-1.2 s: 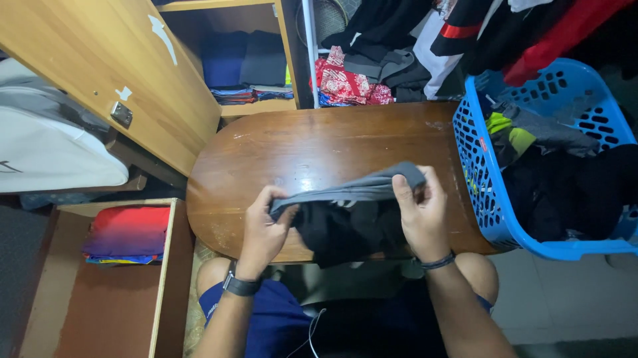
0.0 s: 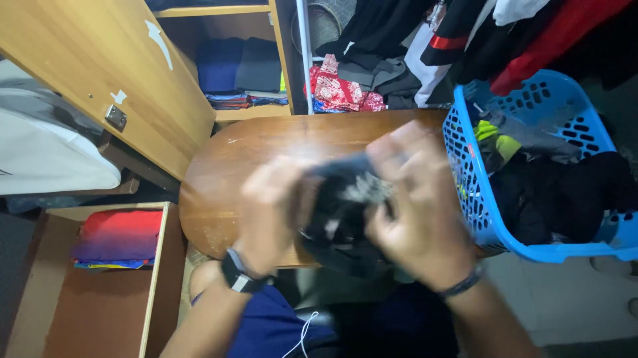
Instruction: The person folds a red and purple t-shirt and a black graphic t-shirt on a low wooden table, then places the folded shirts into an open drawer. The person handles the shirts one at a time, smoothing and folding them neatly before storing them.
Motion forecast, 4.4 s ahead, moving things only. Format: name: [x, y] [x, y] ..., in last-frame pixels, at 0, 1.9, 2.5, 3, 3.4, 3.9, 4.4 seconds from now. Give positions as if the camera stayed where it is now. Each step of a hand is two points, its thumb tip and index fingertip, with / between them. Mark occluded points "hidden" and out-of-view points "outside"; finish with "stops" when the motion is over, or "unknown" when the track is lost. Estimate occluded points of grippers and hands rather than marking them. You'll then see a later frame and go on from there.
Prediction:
black graphic t-shirt: [347, 214] hidden [331, 190] [329, 195] [332, 198] [332, 192] [328, 194]

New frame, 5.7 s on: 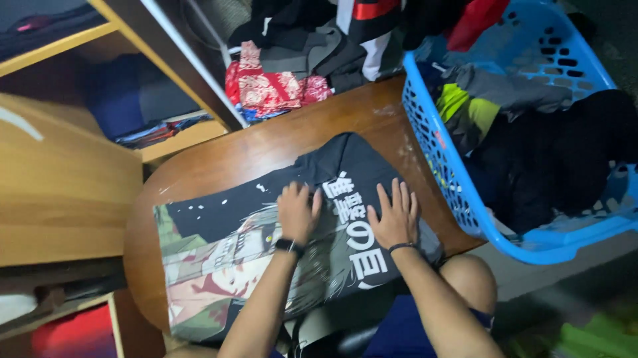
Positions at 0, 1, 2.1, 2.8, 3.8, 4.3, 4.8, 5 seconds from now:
black graphic t-shirt: [304, 244] [319, 225] [286, 237] [283, 247] [280, 251] [291, 267] [297, 267] [298, 265]
left hand: [318, 195]/[308, 191] [350, 151]/[342, 134] [215, 230]/[199, 213] [187, 220]/[176, 202] [170, 223]/[165, 214] [166, 284]/[165, 275] [190, 300]/[184, 270] [261, 277]/[260, 256]
right hand: [369, 207]/[379, 185] [371, 205]/[382, 182] [325, 146]/[330, 124] [327, 133]/[336, 115] [331, 122]/[338, 119] [395, 201]/[405, 196] [395, 229]/[399, 219] [405, 242]/[399, 239]

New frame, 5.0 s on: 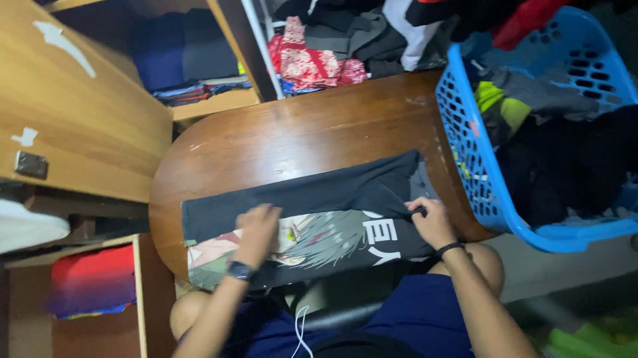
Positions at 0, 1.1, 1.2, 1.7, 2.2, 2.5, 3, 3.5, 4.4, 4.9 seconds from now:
black graphic t-shirt: [311, 224] [326, 222] [314, 219] [316, 223] [314, 221] [311, 224] [315, 224] [317, 222] [315, 217] [320, 224]
left hand: [273, 231]/[276, 211] [355, 241]/[352, 231] [352, 219]/[352, 213] [300, 196]/[302, 191] [214, 216]/[199, 199] [287, 222]/[294, 205] [347, 255]/[349, 237] [345, 249]/[345, 243] [370, 201]/[373, 179] [315, 215]/[321, 191]
right hand: [415, 214]/[409, 211] [393, 249]/[391, 247] [389, 249]/[386, 242] [364, 187]/[373, 163] [371, 182]/[389, 155] [367, 210]/[374, 185] [400, 262]/[394, 246] [407, 251]/[399, 242] [386, 174]/[390, 163] [364, 192]/[373, 169]

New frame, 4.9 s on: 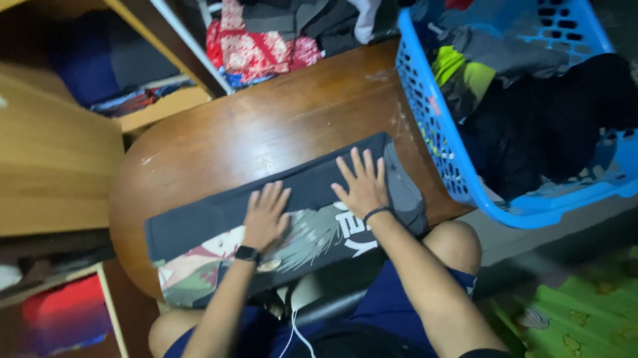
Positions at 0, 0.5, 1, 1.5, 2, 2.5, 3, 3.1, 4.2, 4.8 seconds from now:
black graphic t-shirt: [291, 224] [283, 228] [280, 226] [275, 191] [273, 173] [272, 175] [275, 183] [274, 189] [275, 178] [268, 173]
left hand: [287, 214]/[288, 188] [165, 234]/[163, 227] [161, 222]/[157, 217] [146, 175]/[142, 177] [136, 159]/[128, 147] [224, 272]/[213, 272] [191, 288]/[189, 277] [189, 284]/[188, 277] [166, 214]/[167, 216] [192, 217]/[166, 212]
right hand: [332, 185]/[339, 159] [361, 156]/[374, 137] [376, 143]/[389, 143] [359, 91]/[367, 88] [355, 78]/[363, 70] [395, 219]/[409, 211] [384, 243]/[406, 238] [382, 251]/[401, 244] [381, 111]/[383, 115] [354, 162]/[358, 146]

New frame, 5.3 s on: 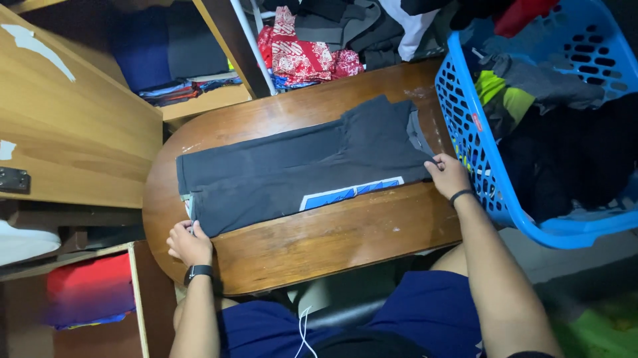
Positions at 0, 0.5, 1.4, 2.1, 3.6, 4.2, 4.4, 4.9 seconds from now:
black graphic t-shirt: [304, 169] [305, 188] [305, 193] [310, 208] [325, 199] [321, 204] [319, 203] [313, 204]
left hand: [197, 222]/[188, 226] [200, 238]/[189, 234] [254, 233]/[221, 214] [362, 166]/[354, 153] [380, 170]/[374, 168] [360, 208]/[362, 203] [365, 217]/[365, 213] [359, 188]/[351, 184]
right hand: [425, 165]/[429, 165] [418, 183]/[425, 174] [400, 200]/[403, 175] [380, 214]/[387, 188] [389, 209]/[415, 185] [399, 203]/[397, 198] [407, 211]/[407, 212] [409, 175]/[413, 166]

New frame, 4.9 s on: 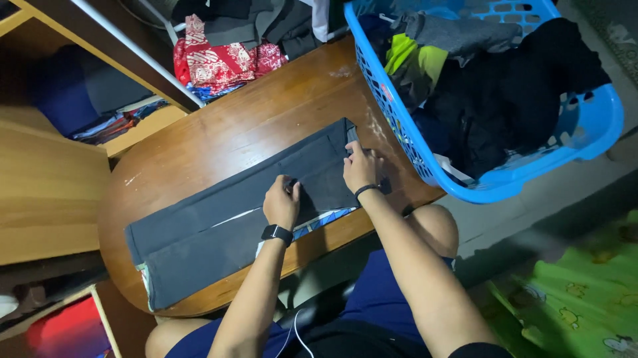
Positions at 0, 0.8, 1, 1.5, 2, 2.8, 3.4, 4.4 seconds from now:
black graphic t-shirt: [254, 211] [260, 209] [258, 211] [254, 210] [255, 208] [254, 205] [272, 200] [264, 201]
left hand: [297, 184]/[289, 181] [324, 200]/[322, 183] [317, 204]/[318, 180] [186, 272]/[165, 262] [173, 285]/[165, 292] [196, 275]/[195, 277] [241, 267]/[230, 258] [225, 266]/[197, 254]
right hand: [348, 158]/[349, 150] [313, 177]/[311, 160] [308, 186]/[310, 162] [306, 188]/[306, 162] [191, 209]/[181, 204] [206, 190]/[197, 192] [213, 200]/[202, 193] [168, 226]/[162, 203]

